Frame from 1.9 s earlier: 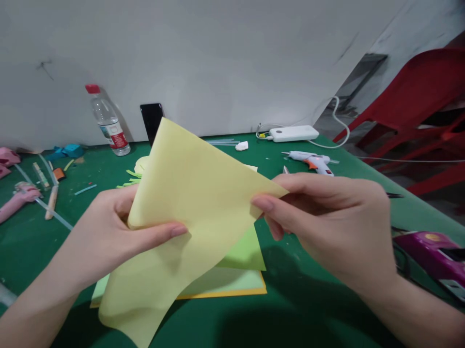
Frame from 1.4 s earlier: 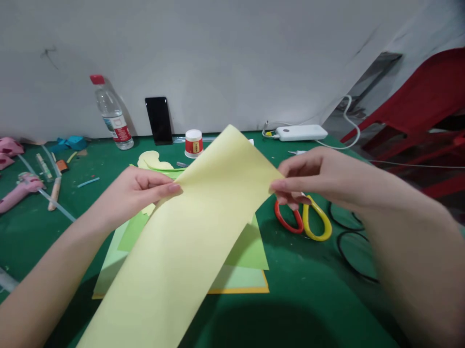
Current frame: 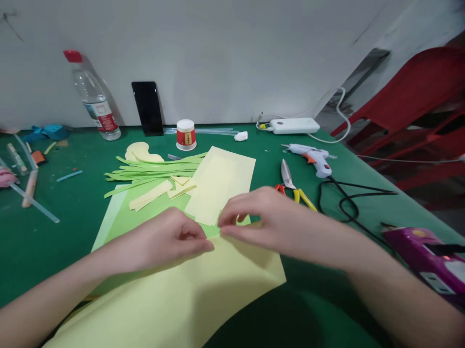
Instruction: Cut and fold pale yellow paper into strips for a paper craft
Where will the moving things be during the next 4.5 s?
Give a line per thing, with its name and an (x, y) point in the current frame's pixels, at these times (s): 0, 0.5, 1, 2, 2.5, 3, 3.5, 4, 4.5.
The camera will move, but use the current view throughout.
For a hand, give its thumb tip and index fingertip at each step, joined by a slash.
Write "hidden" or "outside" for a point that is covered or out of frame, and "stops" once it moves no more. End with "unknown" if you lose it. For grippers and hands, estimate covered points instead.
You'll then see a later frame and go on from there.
pale yellow paper sheet: (185, 290) (188, 293) (169, 278) (211, 244) (221, 242) (234, 229) (220, 246) (270, 220) (222, 251)
left hand: (215, 244)/(184, 256) (215, 244)/(190, 264) (201, 228)/(186, 246) (187, 223)/(174, 238) (183, 219)/(181, 232) (178, 193)/(180, 198) (209, 220)/(213, 226) (174, 189)/(174, 192) (209, 219)/(213, 217)
right hand: (227, 227)/(226, 238) (223, 241)/(214, 252) (259, 188)/(260, 193) (263, 195)/(264, 200) (245, 207)/(247, 220) (242, 211)/(243, 221) (227, 223)/(225, 238) (278, 196)/(275, 210) (228, 224)/(228, 242)

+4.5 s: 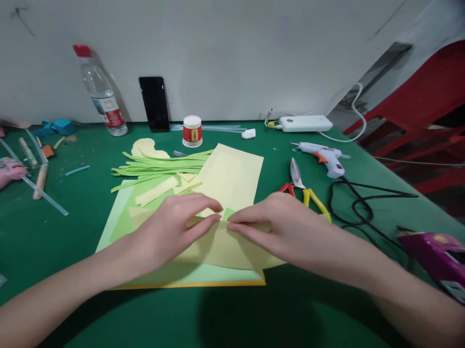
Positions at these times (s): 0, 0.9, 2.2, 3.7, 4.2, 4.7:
pale yellow paper sheet: (229, 247) (254, 219) (265, 224) (232, 216) (212, 192) (250, 108)
left hand: (216, 215)/(220, 213) (187, 196)/(186, 203) (190, 199)/(191, 204) (192, 215)/(199, 227) (159, 183)/(159, 189) (145, 148)/(154, 147)

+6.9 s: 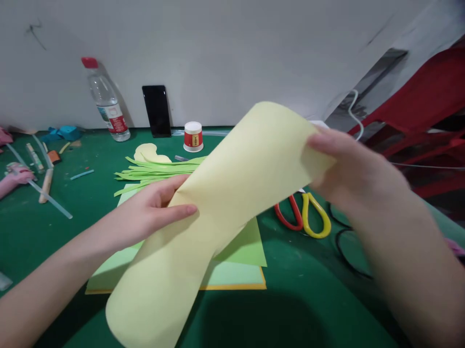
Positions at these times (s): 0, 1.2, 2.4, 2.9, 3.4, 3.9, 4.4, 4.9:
pale yellow paper sheet: (218, 203) (193, 285) (231, 231) (223, 231) (221, 235) (218, 239) (256, 211) (225, 218)
left hand: (199, 207)/(211, 179) (228, 239)/(216, 258) (194, 219)/(171, 230) (198, 214)/(190, 229) (196, 196)/(202, 188) (207, 214)/(212, 217) (178, 191)/(179, 195) (203, 204)/(197, 213)

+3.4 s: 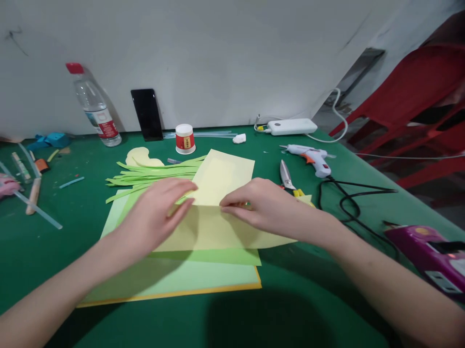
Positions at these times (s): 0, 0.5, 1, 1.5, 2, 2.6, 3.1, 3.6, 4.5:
pale yellow paper sheet: (213, 238) (211, 241) (248, 212) (217, 220) (219, 212) (208, 189) (197, 196) (195, 171) (198, 201)
left hand: (187, 200)/(193, 192) (199, 217)/(204, 220) (170, 195)/(172, 199) (195, 208)/(190, 216) (188, 215)/(186, 220) (167, 200)/(159, 210) (168, 200)/(167, 200) (137, 149)/(149, 143) (170, 216)/(178, 204)

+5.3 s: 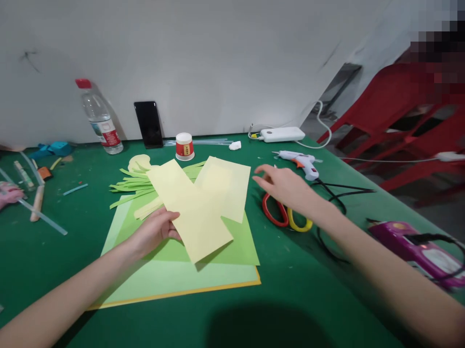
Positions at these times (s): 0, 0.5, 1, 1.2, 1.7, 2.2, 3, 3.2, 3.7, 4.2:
pale yellow paper sheet: (189, 208) (192, 210) (191, 207) (191, 208) (189, 198) (188, 194) (194, 205) (195, 205) (193, 204) (193, 196)
scissors with red and yellow handles: (286, 210) (285, 195) (295, 189) (302, 176) (287, 223) (277, 235) (262, 251) (258, 253) (258, 260) (262, 261)
left hand: (183, 214)/(188, 206) (190, 220)/(196, 221) (193, 223)/(199, 227) (198, 235)/(200, 229) (188, 214)/(187, 222) (184, 206)/(181, 218) (201, 230)/(204, 237) (202, 233)/(207, 236) stops
right hand: (254, 179)/(253, 178) (279, 201)/(289, 195) (306, 191)/(292, 198) (302, 190)/(278, 191) (294, 252)/(250, 225) unknown

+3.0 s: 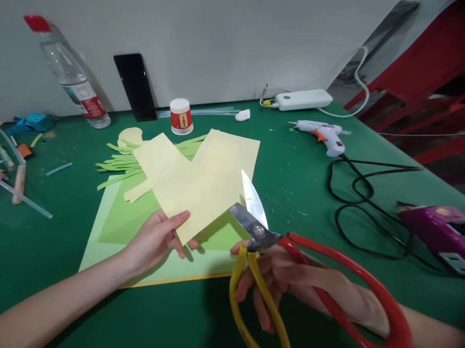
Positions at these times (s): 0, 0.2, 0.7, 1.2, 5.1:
pale yellow paper sheet: (185, 189) (187, 188) (185, 186) (184, 178) (121, 131)
left hand: (193, 217)/(197, 225) (195, 220)/(201, 223) (198, 220)/(203, 220) (194, 220)/(200, 221) (170, 192)/(161, 215)
right hand: (266, 268)/(233, 261) (263, 280)/(228, 257) (264, 291)/(226, 266) (275, 297)/(230, 261) unknown

